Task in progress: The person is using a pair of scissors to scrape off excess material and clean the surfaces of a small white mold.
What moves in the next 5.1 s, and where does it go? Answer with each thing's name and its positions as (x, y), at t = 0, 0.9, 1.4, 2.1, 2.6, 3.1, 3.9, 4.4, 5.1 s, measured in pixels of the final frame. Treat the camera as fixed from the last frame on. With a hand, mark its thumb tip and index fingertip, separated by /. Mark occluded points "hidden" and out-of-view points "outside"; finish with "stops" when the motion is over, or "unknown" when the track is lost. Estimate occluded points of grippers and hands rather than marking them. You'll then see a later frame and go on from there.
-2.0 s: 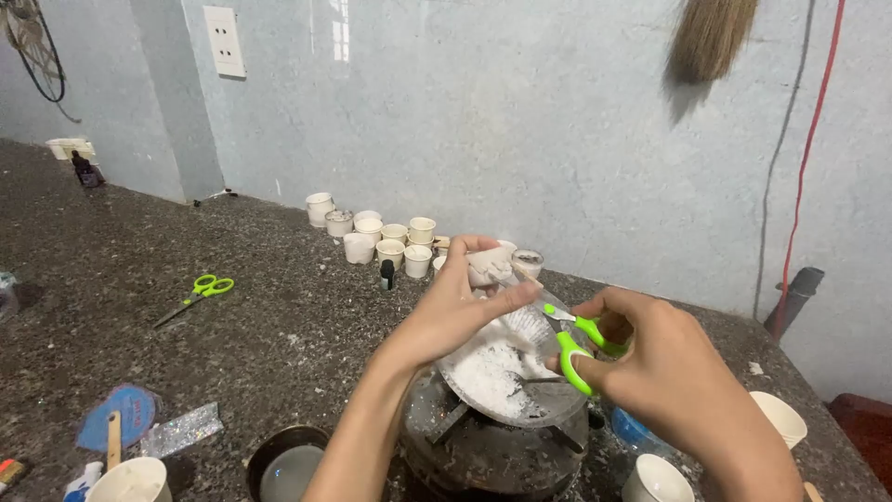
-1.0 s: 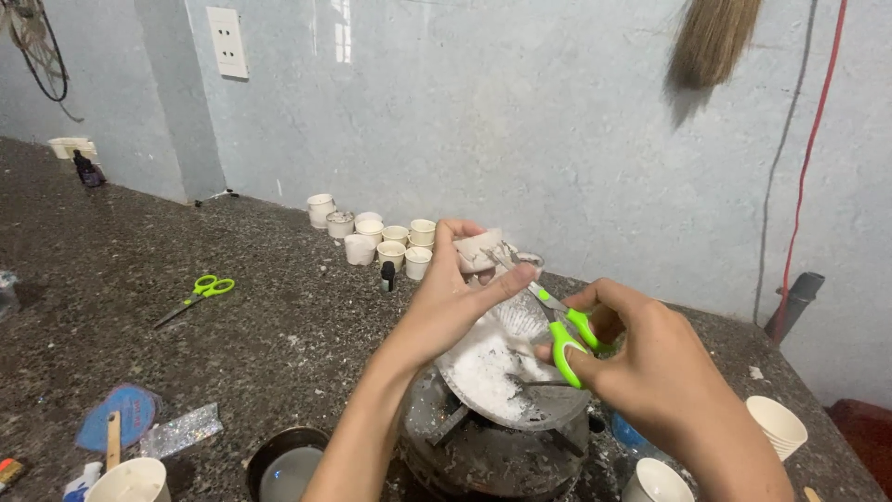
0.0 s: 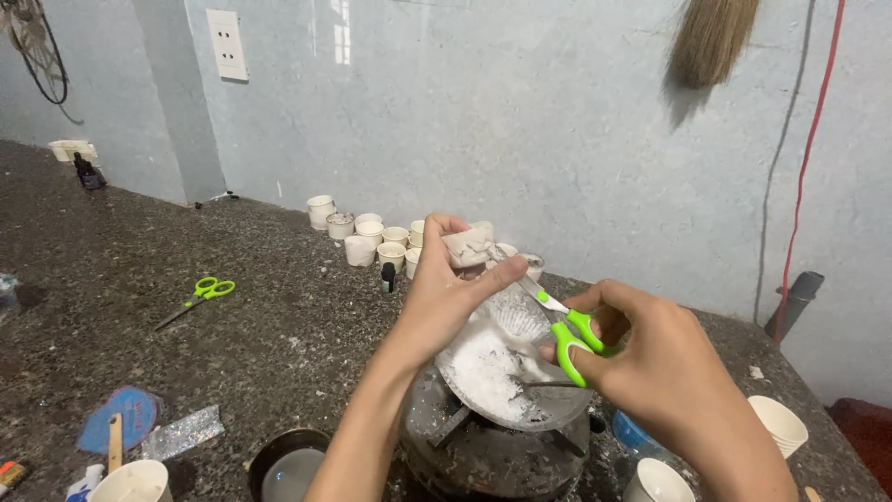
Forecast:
small white round mold: (470, 245) (484, 259) (501, 251) (501, 269) (496, 260) (473, 259) (489, 275) (482, 267) (493, 269)
green-handled scissors: (556, 312) (558, 326) (569, 330) (569, 352) (543, 361) (542, 342) (541, 362) (551, 351) (544, 351)
left hand: (524, 262)/(474, 235) (528, 271)/(486, 248) (552, 265)/(506, 241) (546, 288)/(507, 264) (541, 304)/(509, 258) (519, 283)/(481, 244) (523, 292)/(499, 277) (532, 296)/(490, 257) (534, 296)/(494, 247)
right hand: (551, 353)/(570, 332) (558, 361)/(577, 350) (565, 363)/(582, 335) (610, 383)/(579, 357) (558, 383)/(538, 354) (552, 388)/(548, 337) (565, 395)/(543, 365) (563, 386)/(552, 350) (555, 389)/(551, 340)

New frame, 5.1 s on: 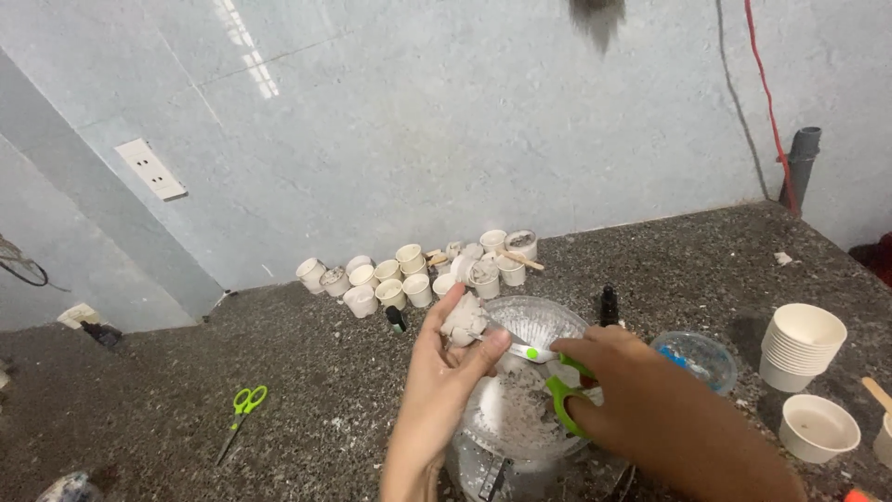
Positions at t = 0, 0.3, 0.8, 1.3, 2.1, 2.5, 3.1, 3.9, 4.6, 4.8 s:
left hand: (508, 340)/(460, 287) (501, 328)/(466, 289) (490, 329)/(470, 313) (495, 331)/(447, 287) (514, 325)/(451, 270) (508, 329)/(458, 283) (489, 319)/(460, 287) (508, 325)/(455, 284) (482, 316)/(436, 281) (483, 316)/(428, 277)
right hand: (570, 402)/(551, 349) (558, 401)/(545, 355) (568, 387)/(552, 363) (562, 400)/(549, 358) (553, 401)/(546, 352) (567, 390)/(553, 355) (567, 390)/(561, 365) (584, 398)/(558, 359) (556, 392)/(539, 375) (561, 390)/(539, 369)

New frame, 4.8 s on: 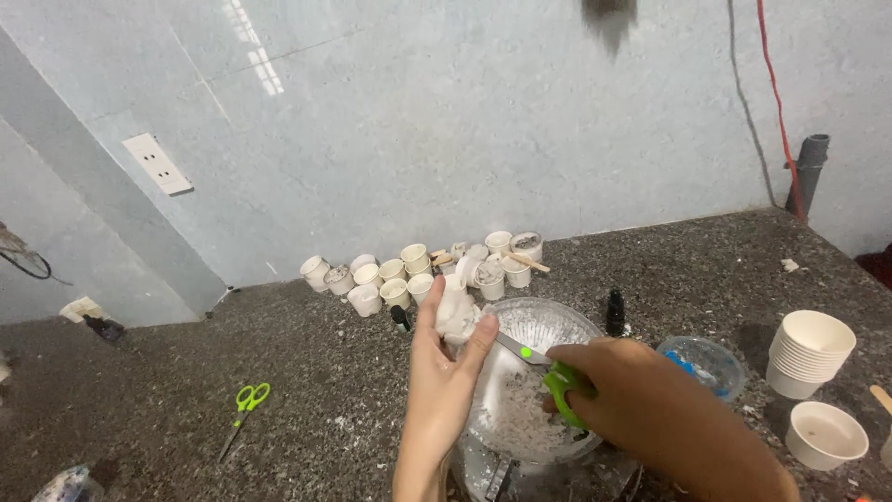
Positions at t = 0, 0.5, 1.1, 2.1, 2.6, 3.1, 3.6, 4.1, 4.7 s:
small white round mold: (457, 318) (466, 318) (451, 300) (462, 305) (469, 311) (457, 306) (458, 321) (480, 318) (466, 317)
green-handled scissors: (541, 364) (566, 356) (562, 362) (565, 361) (558, 371) (565, 361) (597, 370) (575, 366) (575, 361)
left hand: (493, 316)/(437, 276) (435, 310)/(450, 284) (482, 325)/(427, 265) (492, 326)/(448, 265) (486, 345)/(466, 291) (483, 337)/(442, 271) (479, 346)/(450, 292) (502, 344)/(470, 286) (487, 345)/(457, 292)
right hand: (568, 392)/(546, 371) (583, 393)/(570, 341) (574, 397)/(569, 367) (565, 406)/(570, 352) (582, 407)/(560, 364) (583, 394)/(570, 347) (639, 391)/(601, 381) (592, 402)/(578, 363) (598, 391)/(579, 363)

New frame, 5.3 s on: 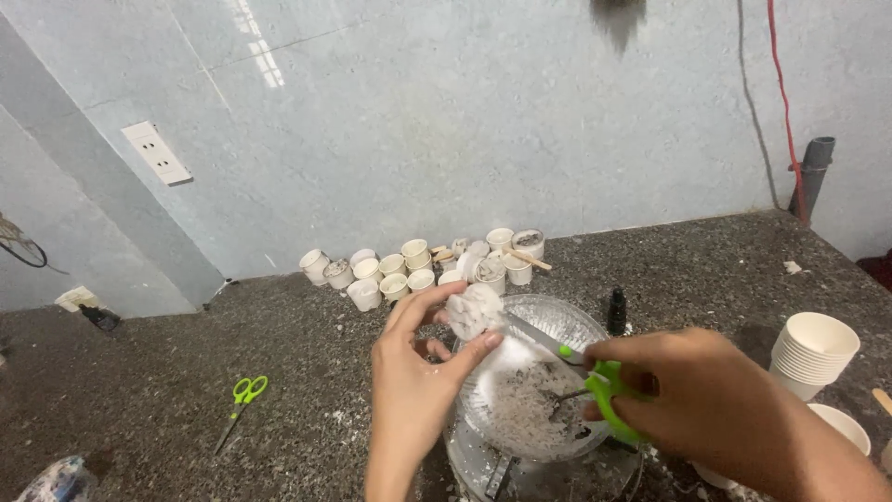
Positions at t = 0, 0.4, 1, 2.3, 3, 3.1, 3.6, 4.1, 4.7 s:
small white round mold: (475, 312) (461, 314) (470, 319) (493, 328) (464, 321) (465, 321) (483, 327) (470, 325) (472, 328)
left hand: (498, 337)/(466, 284) (482, 341)/(453, 289) (486, 346)/(460, 290) (515, 363)/(488, 303) (480, 348)/(456, 300) (483, 348)/(456, 300) (503, 358)/(478, 309) (485, 351)/(462, 304) (485, 358)/(467, 315)
right hand: (601, 393)/(581, 385) (614, 399)/(584, 365) (636, 402)/(593, 377) (563, 434)/(571, 373) (613, 402)/(585, 367) (598, 405)/(589, 364) (592, 413)/(574, 373) (624, 407)/(575, 372) (611, 410)/(590, 374)

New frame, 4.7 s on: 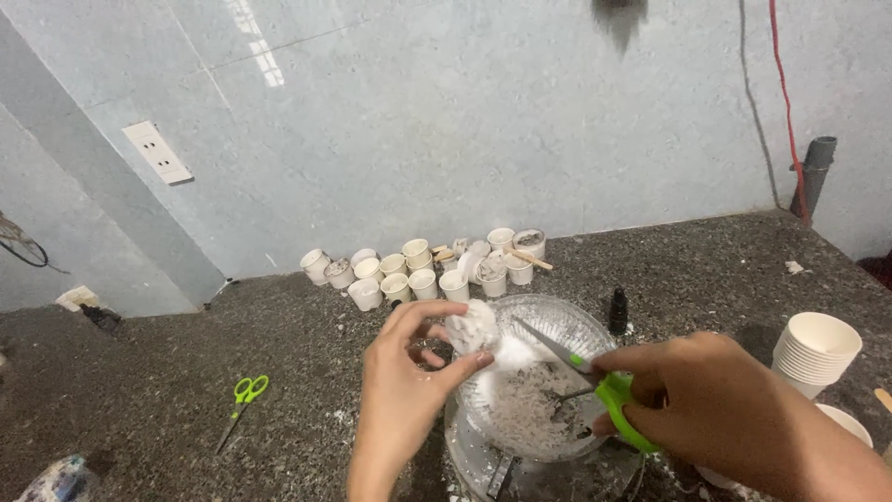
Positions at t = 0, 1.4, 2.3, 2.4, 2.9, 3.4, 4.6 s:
small white round mold: (472, 328) (453, 303) (480, 320) (476, 317) (455, 313) (481, 327) (443, 319)
green-handled scissors: (591, 374) (593, 356) (559, 378) (558, 379) (565, 372) (571, 370) (532, 362)
left hand: (485, 357)/(467, 314) (464, 324)/(447, 282) (468, 321)/(482, 285) (484, 333)/(479, 283) (464, 316)/(465, 275) (533, 342)/(504, 282) (474, 312)/(454, 294)
right hand: (612, 410)/(591, 374) (625, 379)/(591, 366) (587, 415)/(561, 372) (590, 415)/(562, 374) (579, 413)/(562, 360) (575, 418)/(564, 355) (568, 384)/(524, 363)

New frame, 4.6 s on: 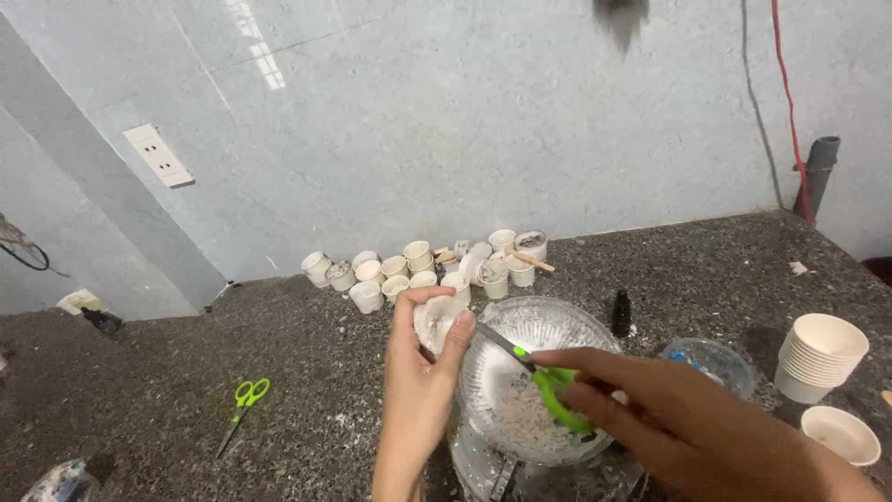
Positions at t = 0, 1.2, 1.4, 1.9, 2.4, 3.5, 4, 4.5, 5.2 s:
small white round mold: (442, 322) (434, 315) (432, 317) (436, 311) (396, 320) (418, 332) (464, 288) (480, 297) (442, 300)
green-handled scissors: (532, 365) (506, 357) (501, 367) (495, 358) (480, 358) (475, 394) (495, 362) (504, 349) (565, 311)
left hand: (474, 315)/(454, 297) (467, 326)/(438, 281) (465, 329)/(436, 284) (459, 325)/(433, 276) (445, 322)/(390, 280) (420, 319)/(441, 318) (458, 266)/(479, 275) (444, 285)/(480, 262) (406, 292)/(443, 271)
right hand: (569, 388)/(524, 366) (545, 398)/(494, 347) (536, 432)/(481, 364) (532, 398)/(493, 323) (567, 353)/(468, 357) (477, 363)/(477, 408) (493, 355)/(495, 377) (505, 347)/(494, 376) (574, 331)/(539, 304)

